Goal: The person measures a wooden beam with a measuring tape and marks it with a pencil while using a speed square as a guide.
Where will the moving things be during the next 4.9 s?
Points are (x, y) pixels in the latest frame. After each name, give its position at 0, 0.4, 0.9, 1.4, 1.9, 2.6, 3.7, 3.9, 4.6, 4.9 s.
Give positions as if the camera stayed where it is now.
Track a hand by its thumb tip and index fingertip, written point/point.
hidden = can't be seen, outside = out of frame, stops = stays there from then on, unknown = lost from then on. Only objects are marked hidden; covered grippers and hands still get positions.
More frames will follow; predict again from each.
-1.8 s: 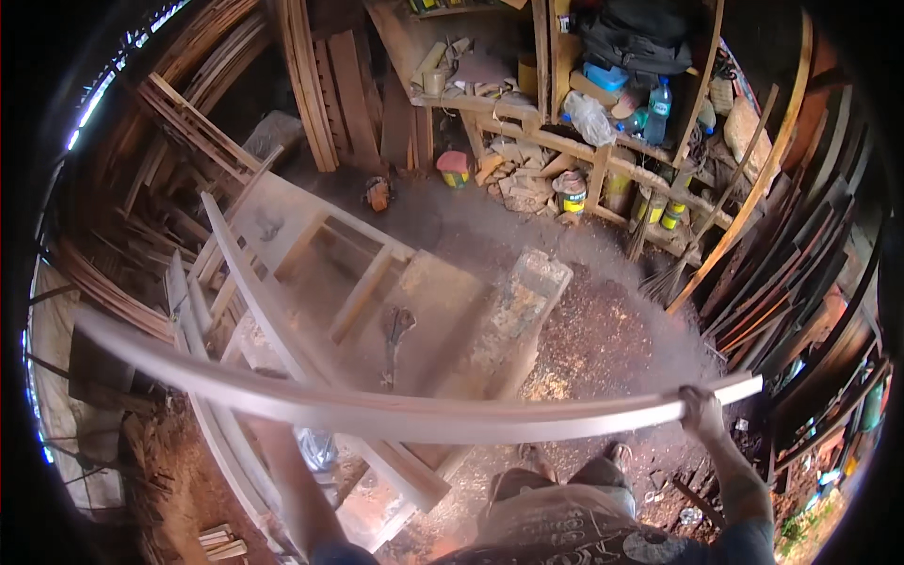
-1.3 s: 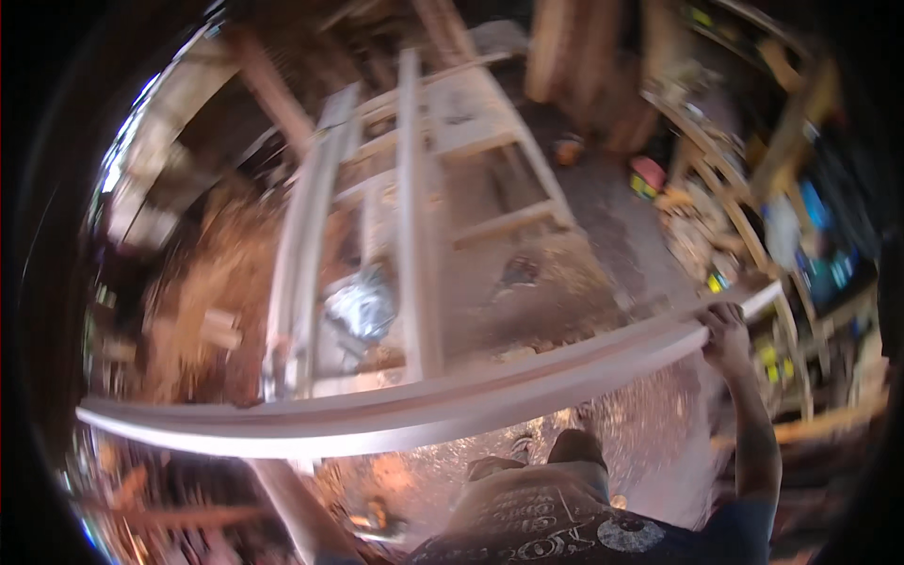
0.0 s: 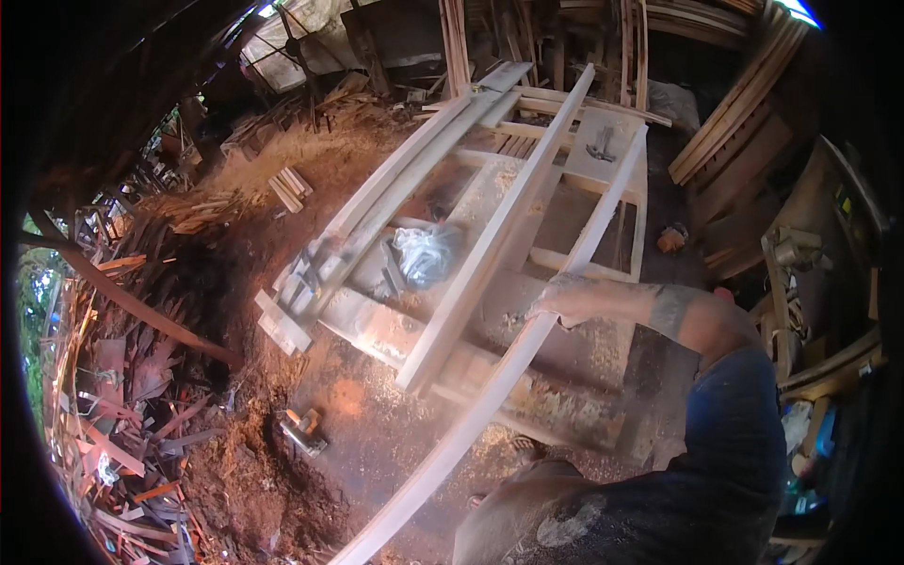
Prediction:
long pale rebated wooden beam: (520, 353) (529, 318) (494, 433) (523, 356) (526, 273) (523, 235) (513, 260) (553, 243) (547, 252) (545, 250)
long pale rebated wooden beam: (508, 212) (508, 212) (508, 212) (508, 212) (508, 212) (508, 212) (495, 247) (535, 235) (531, 248) (529, 248)
left hand: (305, 501)/(318, 490) (369, 515)/(379, 502) outside (310, 557)/(308, 554) (372, 519)/(365, 516) (416, 465)/(406, 464) (408, 384)/(420, 380) (448, 405)/(459, 406) (444, 424)/(451, 417) (440, 426)/(448, 424)
right hand: (566, 316)/(530, 320) (563, 262)/(551, 261) (573, 235)/(554, 219) (529, 312)/(542, 297) (540, 225)/(552, 222) (525, 207)/(537, 212) (503, 246)/(530, 239) (533, 257)/(544, 259) (551, 244)/(551, 250) (551, 249)/(548, 255)

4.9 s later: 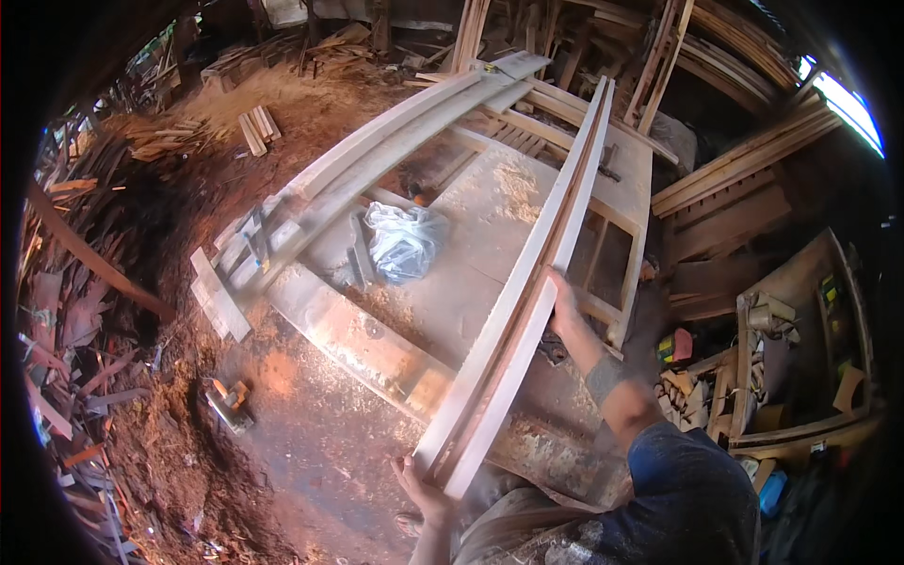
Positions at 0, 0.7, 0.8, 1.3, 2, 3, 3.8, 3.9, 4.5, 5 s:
long pale rebated wooden beam: (551, 273) (544, 288) (543, 285) (471, 173) stops
long pale rebated wooden beam: (525, 261) (515, 278) (515, 276) (448, 163) stops
left hand: (402, 460)/(408, 454) (404, 462)/(410, 453) (402, 461)/(404, 448) (306, 476)/(321, 479) (543, 547)/(538, 542) (683, 334)/(678, 331) (674, 236)/(669, 239) (672, 226)/(667, 227) (680, 165)/(676, 166) (667, 139)/(665, 139)
right hand: (550, 268)/(541, 271) (543, 268)/(533, 270) (544, 266)/(534, 266) (637, 374)/(633, 374) (604, 552)/(600, 553) (683, 412)/(679, 419) (690, 248)/(689, 253) (690, 247)/(689, 252) (689, 222)/(690, 227) (666, 156)/(664, 161)

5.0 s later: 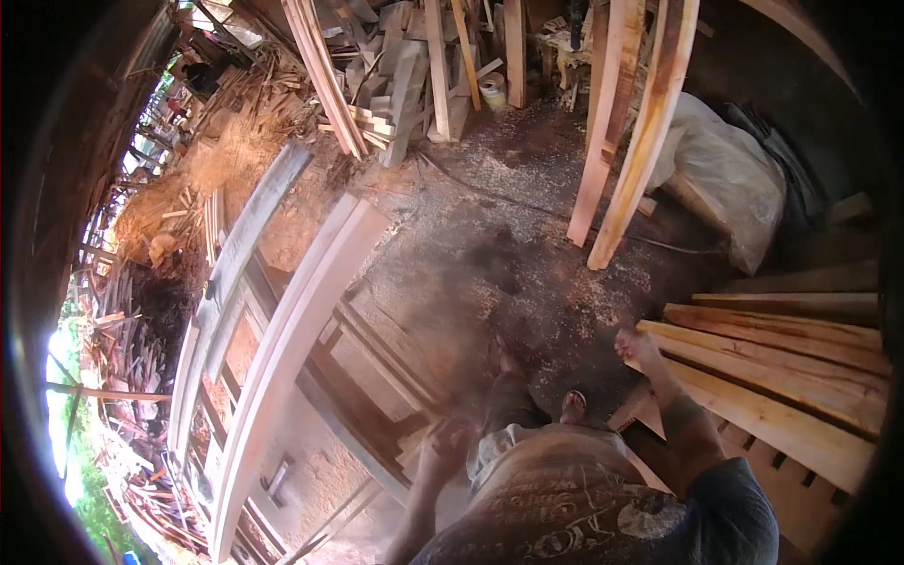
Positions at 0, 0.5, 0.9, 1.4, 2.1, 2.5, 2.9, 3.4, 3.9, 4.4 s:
long pale rebated wooden beam: (268, 388) (268, 388) (271, 319) (273, 312) (270, 315) (272, 324) (285, 400) stops
long pale rebated wooden beam: (251, 379) (251, 379) (263, 306) (268, 300) (262, 305) (263, 313) (267, 383) stops
left hand: (467, 432)/(466, 426) (343, 285)/(313, 259) (354, 277)/(321, 250) (355, 282)/(326, 250) (347, 283)/(327, 250) (356, 276)/(327, 248) (398, 289)/(361, 279) (506, 541)/(517, 538) outside outside
right hand: (619, 328)/(614, 337) (527, 270)/(534, 276) (416, 175)/(414, 195) (385, 175)/(387, 195) (371, 180)/(369, 203) (377, 196)/(375, 217) (452, 269)/(461, 266) (455, 534)/(462, 518) outside outside

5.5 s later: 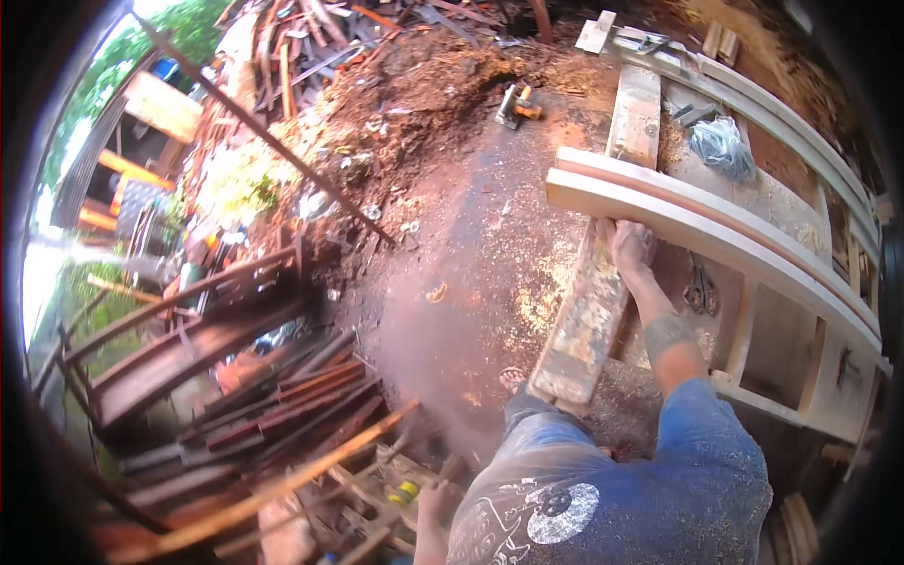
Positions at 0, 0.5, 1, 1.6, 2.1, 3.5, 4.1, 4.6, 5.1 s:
metal try square: (655, 45) (655, 45) (655, 45) (655, 45) (654, 33) (578, 204) (567, 197) stops
blue marking pen: hidden hidden hidden (647, 41) (662, 61) (464, 160) (486, 156) (505, 158) (508, 162)
left hand: (446, 481)/(440, 481) (384, 362)/(384, 368) (359, 265)/(357, 270) (476, 113)/(476, 118) (619, 12)/(622, 16) (572, 201)/(576, 221) (553, 207)/(553, 218) (561, 205)/(554, 215) (567, 205)/(556, 212)
right hand: (607, 223)/(618, 229) (616, 232)/(626, 241) (532, 155)/(539, 165) (648, 47)/(652, 53) (654, 64)/(654, 69) (469, 165)/(471, 162) (490, 162)/(503, 168) (516, 165)/(524, 176) (521, 169)/(528, 184)

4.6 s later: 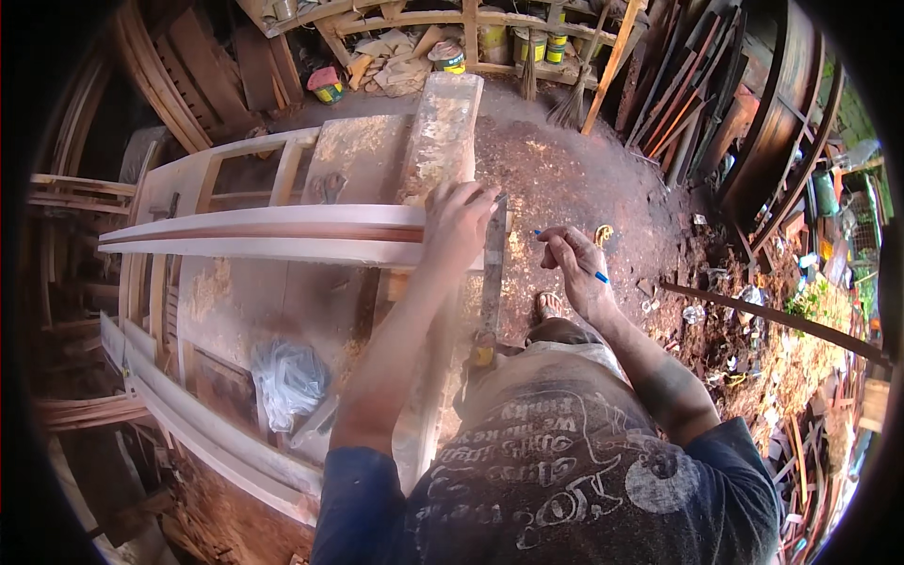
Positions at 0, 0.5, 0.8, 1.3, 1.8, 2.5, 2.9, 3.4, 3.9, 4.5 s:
metal try square: (493, 261) (491, 260) (490, 261) (493, 260) (494, 264) (494, 265) (492, 262) (489, 262) (483, 268) (614, 194)
blue marking pen: (572, 257) (567, 253) (553, 251) (532, 242) (528, 239) (531, 277) (542, 260) (544, 238) (520, 288) (644, 221)
left hand: (492, 209)/(497, 192) (484, 207)/(496, 188) (485, 214)/(496, 192) (488, 225)/(497, 200) (490, 229)/(501, 206) (488, 225)/(501, 205) (487, 226)/(501, 205) (486, 225)/(499, 204) (484, 224)/(500, 203) (454, 228)/(454, 200)
right hand: (556, 240)/(543, 242) (549, 237)/(536, 231) (538, 236)/(535, 226) (515, 231)/(522, 227) (513, 229)/(525, 227) (517, 270)/(527, 266) (529, 251)/(539, 248) (524, 225)/(539, 224) (503, 305)/(496, 308) (613, 227)/(602, 238)

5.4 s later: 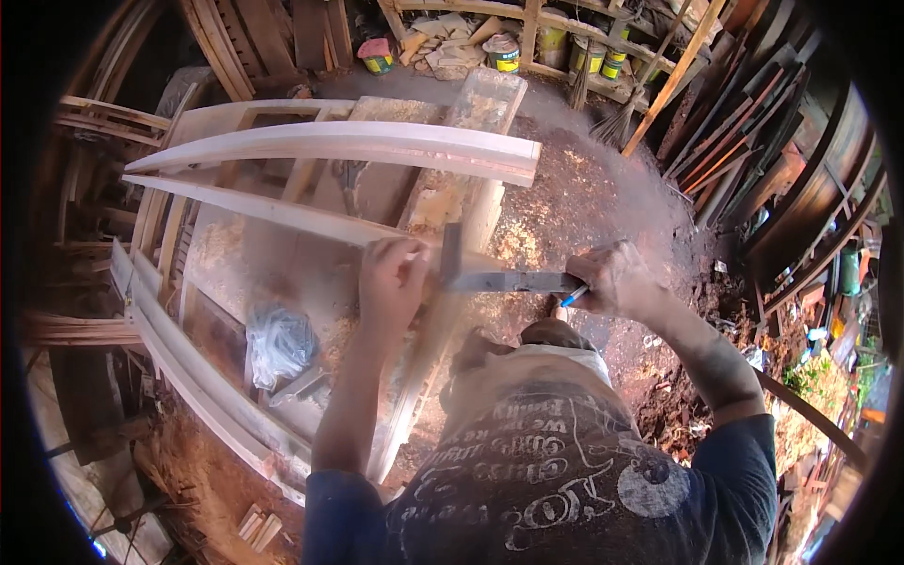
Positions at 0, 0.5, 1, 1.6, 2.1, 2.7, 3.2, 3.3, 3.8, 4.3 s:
long pale rebated wooden beam: (297, 216) (305, 216) (313, 218) (308, 219) (301, 217) (293, 215) (299, 217) (302, 217) (306, 218) (316, 221)
metal try square: (508, 281) (495, 264) (496, 251) (490, 289) (492, 286) (465, 278) (485, 289) (485, 293) (483, 299) (486, 301)
blue marking pen: (573, 297) (577, 272) (558, 233) (538, 329) (540, 313) (527, 285) (526, 313) (525, 315) (515, 319) (518, 327)
left hand: (426, 254)/(420, 242) (437, 277)/(435, 265) (433, 278)/(431, 269) (449, 265)/(446, 242) (451, 268)/(449, 240) (424, 251)/(425, 233) (460, 243)/(459, 236) (457, 246)/(456, 240) (458, 255)/(456, 241) (467, 262)/(461, 240)
right hand: (571, 298)/(580, 283) (571, 269)/(577, 251) (557, 234)/(565, 218) (536, 324)/(545, 308) (541, 321)/(552, 300) (523, 306)/(526, 288) (509, 330)/(510, 333) (507, 333)/(511, 338) (495, 333)/(490, 321) (496, 329)/(504, 344)

